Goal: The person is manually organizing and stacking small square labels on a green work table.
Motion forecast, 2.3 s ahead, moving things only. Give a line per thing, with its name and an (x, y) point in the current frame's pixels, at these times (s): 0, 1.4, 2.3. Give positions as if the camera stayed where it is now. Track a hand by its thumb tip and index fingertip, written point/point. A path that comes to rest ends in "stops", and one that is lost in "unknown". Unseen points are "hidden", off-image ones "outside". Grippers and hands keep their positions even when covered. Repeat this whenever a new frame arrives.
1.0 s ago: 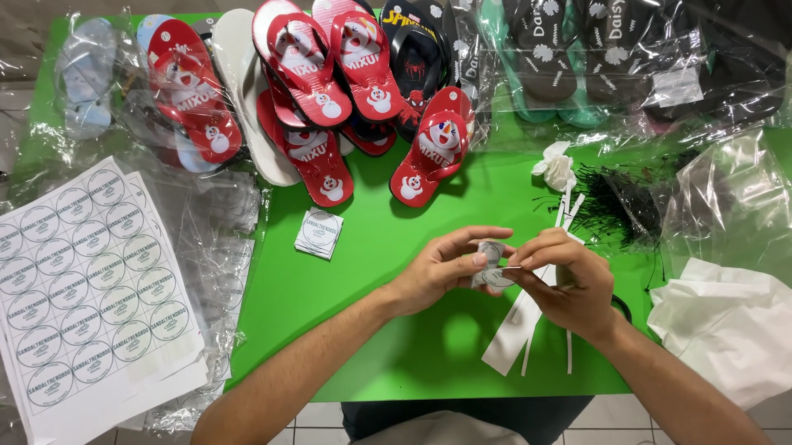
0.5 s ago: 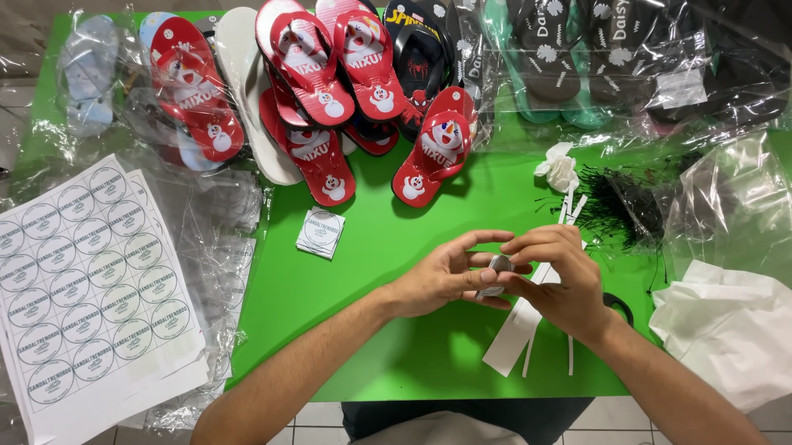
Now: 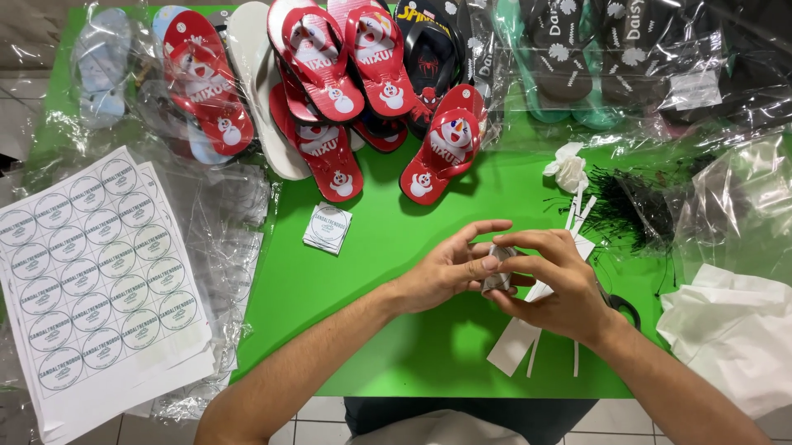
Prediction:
small bunch of square white labels: (497, 268) (310, 232) (312, 245)
left hand: (496, 262)/(510, 223) (474, 417)/(476, 413) (492, 415)/(482, 410)
right hand: (490, 284)/(498, 270) (313, 254)/(327, 228) (306, 261)/(316, 237)

